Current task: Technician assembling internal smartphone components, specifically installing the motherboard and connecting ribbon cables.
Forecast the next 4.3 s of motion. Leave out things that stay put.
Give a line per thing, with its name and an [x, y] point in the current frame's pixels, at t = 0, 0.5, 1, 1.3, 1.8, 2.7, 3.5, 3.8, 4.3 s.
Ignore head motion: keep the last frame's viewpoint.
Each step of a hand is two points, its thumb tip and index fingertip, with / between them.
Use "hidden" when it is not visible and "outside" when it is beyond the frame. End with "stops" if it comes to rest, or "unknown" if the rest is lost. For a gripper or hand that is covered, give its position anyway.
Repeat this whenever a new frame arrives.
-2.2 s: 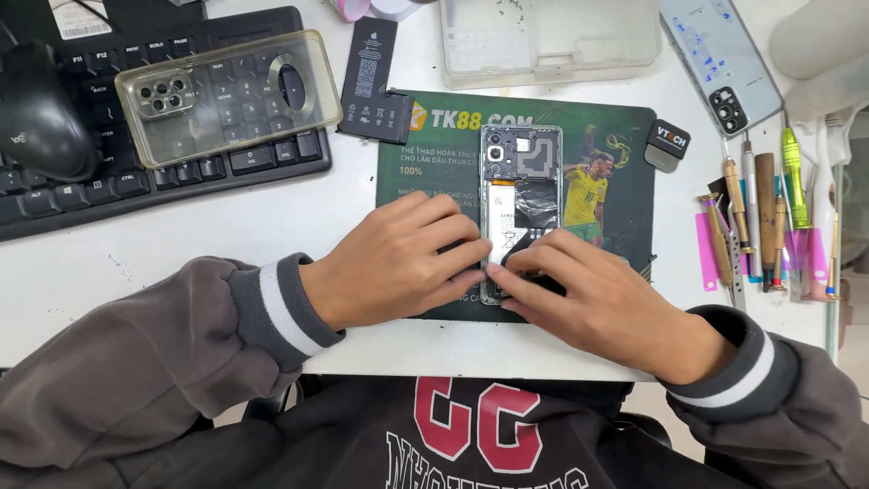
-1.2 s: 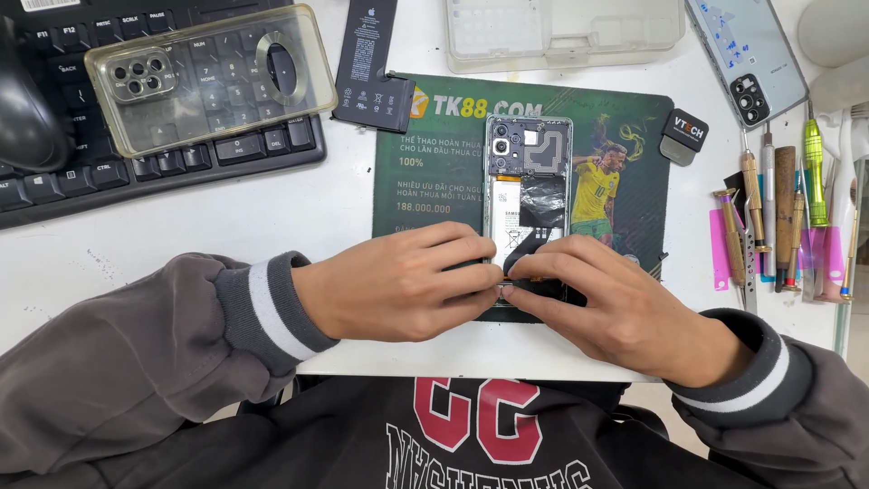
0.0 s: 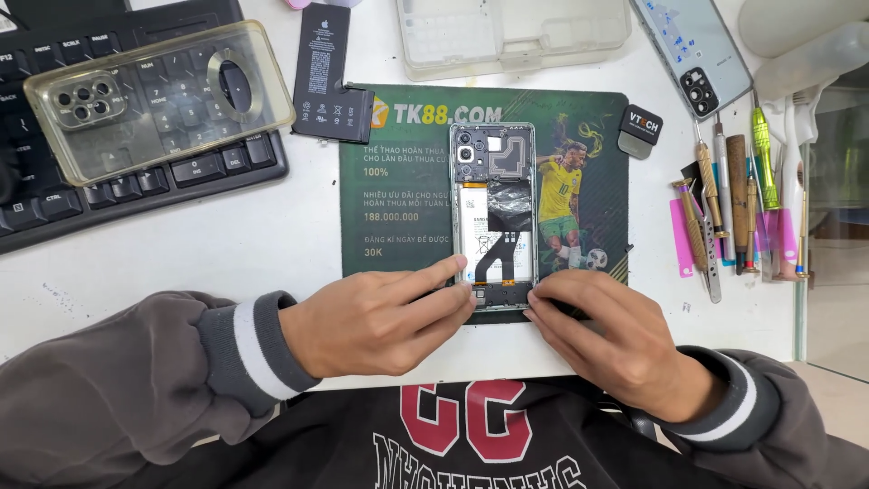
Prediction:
gold precision screwdriver: [709, 182] [709, 182] [709, 182] [709, 182] [709, 182] [695, 157] outside outside outside
left hand: [454, 308]/[466, 300] [461, 310]/[454, 299] [458, 322]/[454, 303] [451, 311]/[463, 300] [453, 319]/[456, 298] [472, 306]/[489, 294] [488, 285]/[470, 276] [481, 282]/[469, 277] [478, 277]/[469, 273]
right hand: [534, 309]/[536, 299] [530, 309]/[540, 306] [529, 318]/[511, 301] [523, 325]/[502, 299] [514, 322]/[493, 294] [704, 170]/[718, 179] outside outside outside

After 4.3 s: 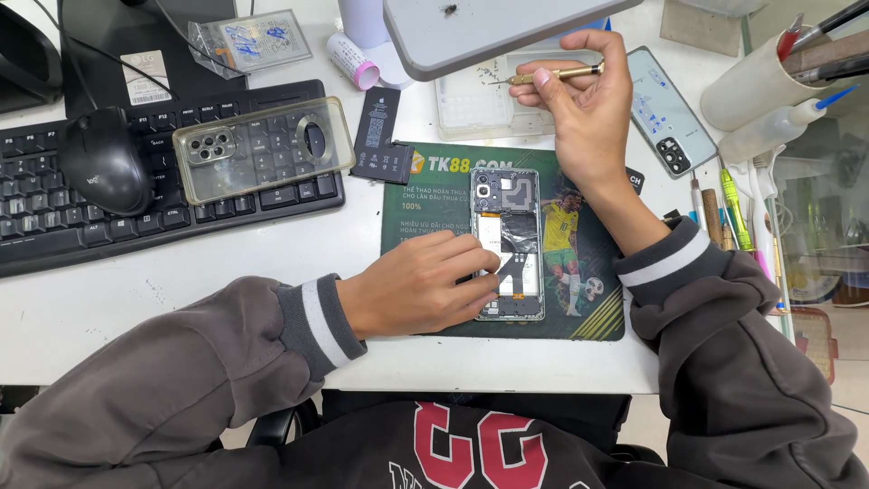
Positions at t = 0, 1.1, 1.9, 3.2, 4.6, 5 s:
gold precision screwdriver: [557, 75] [593, 185] [558, 192] [517, 281] hidden hidden
left hand: [492, 290]/[485, 285] [488, 229]/[486, 203] [498, 228]/[494, 226] [487, 275]/[492, 234] [485, 275]/[488, 239] [482, 272]/[487, 240]
right hand: [537, 66]/[566, 50] [577, 182]/[624, 133] [545, 196]/[580, 146] [513, 298]/[517, 254] [532, 313]/[484, 322] [514, 288]/[497, 300]

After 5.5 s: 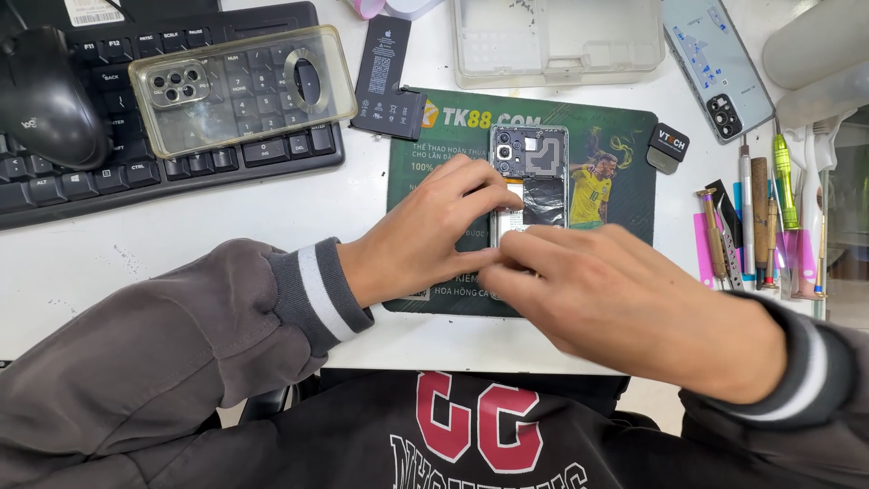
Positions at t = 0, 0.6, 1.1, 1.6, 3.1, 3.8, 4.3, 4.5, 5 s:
gold precision screwdriver: hidden hidden [610, 197] outside [565, 134] [570, 139] [570, 138] [571, 137] [579, 140]
left hand: [506, 246]/[514, 215] [511, 249]/[516, 214] [511, 257]/[518, 211] [509, 256]/[518, 210] [497, 179]/[488, 178] stops
right hand: [544, 274]/[526, 289] [534, 270]/[523, 283] [561, 213]/[581, 187] outside [547, 134]/[574, 94] [555, 137]/[581, 99] [555, 135]/[582, 98] [556, 137]/[579, 98] [566, 137]/[595, 98]

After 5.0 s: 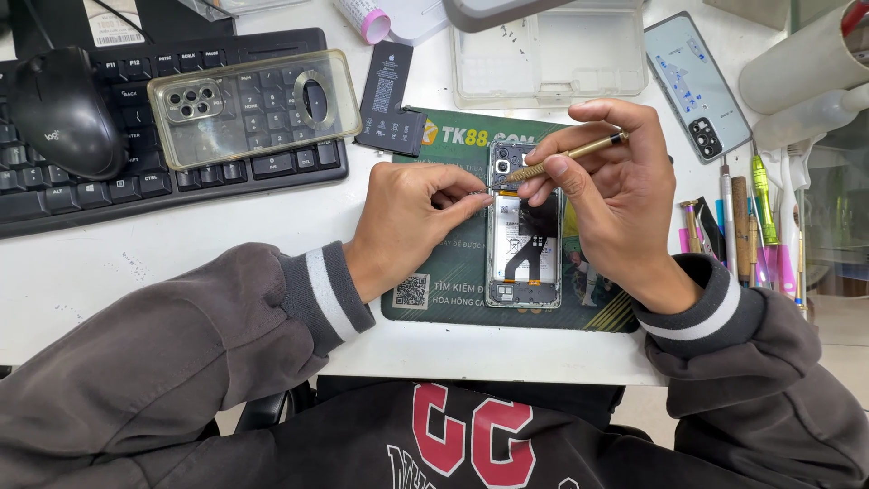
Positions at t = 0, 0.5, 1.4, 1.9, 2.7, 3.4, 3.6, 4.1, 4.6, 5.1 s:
gold precision screwdriver: [565, 158] [618, 217] [536, 289] hidden hidden hidden hidden hidden [627, 230] [579, 230]
left hand: [491, 197]/[483, 198] [494, 200]/[487, 200] [487, 198]/[489, 196] [512, 252]/[508, 245] [500, 245]/[493, 258] [503, 250]/[494, 261] [506, 253]/[495, 257] [506, 255]/[502, 252] [510, 252]/[506, 243] [513, 252]/[509, 240]
right hand: [553, 154]/[578, 120] [592, 219]/[637, 178] [512, 299]/[515, 271] [542, 324]/[507, 320] [546, 305]/[503, 302] [524, 300]/[528, 309] [521, 297]/[532, 309] [515, 294]/[509, 296] [574, 245]/[656, 180] [549, 240]/[586, 192]

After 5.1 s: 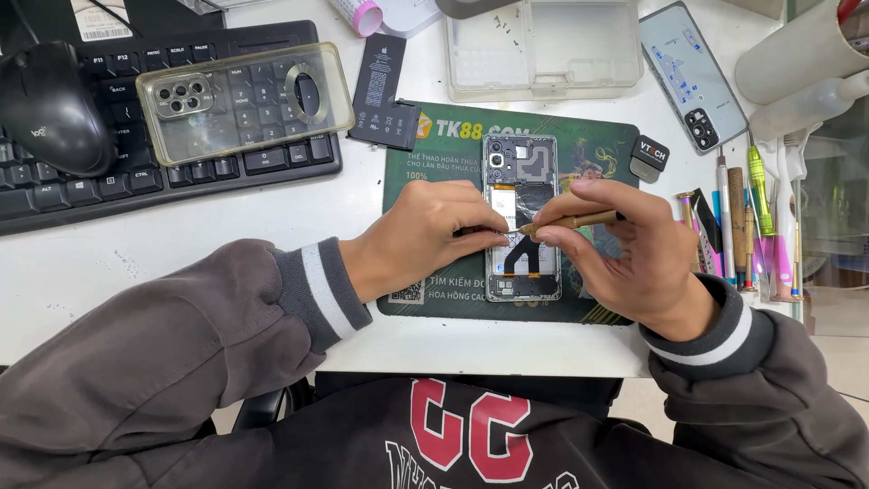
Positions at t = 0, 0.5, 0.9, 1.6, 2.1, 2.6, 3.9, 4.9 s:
gold precision screwdriver: [573, 221] [569, 220] [570, 219] [572, 220] [576, 220] [575, 220] [568, 260] hidden
right hand: [543, 232]/[580, 183] [543, 229]/[576, 181] [542, 230]/[575, 182] [546, 230]/[583, 182] [551, 228]/[587, 182] [548, 229]/[585, 182] [544, 266]/[550, 228] [580, 296]/[515, 295]

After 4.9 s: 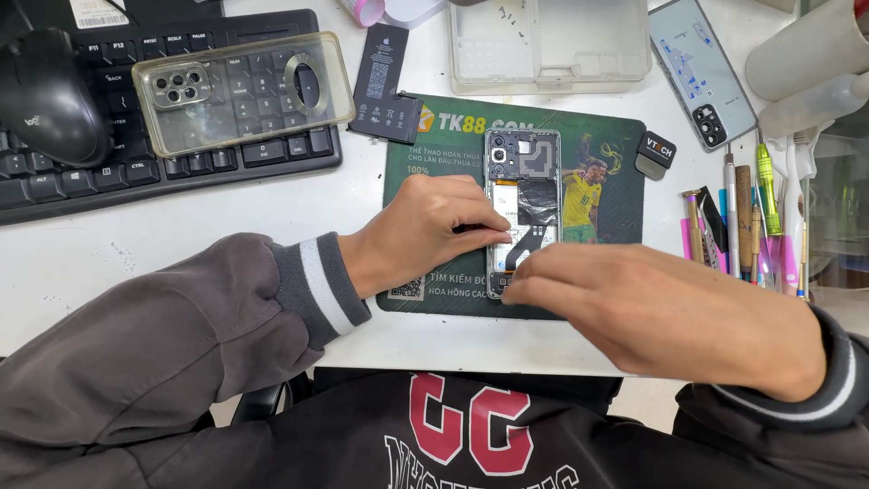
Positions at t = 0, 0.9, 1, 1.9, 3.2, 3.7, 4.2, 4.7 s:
right hand: [582, 295]/[516, 293] [530, 277]/[561, 275] [537, 278]/[541, 273] [530, 279]/[524, 262] [542, 235]/[557, 185] stops

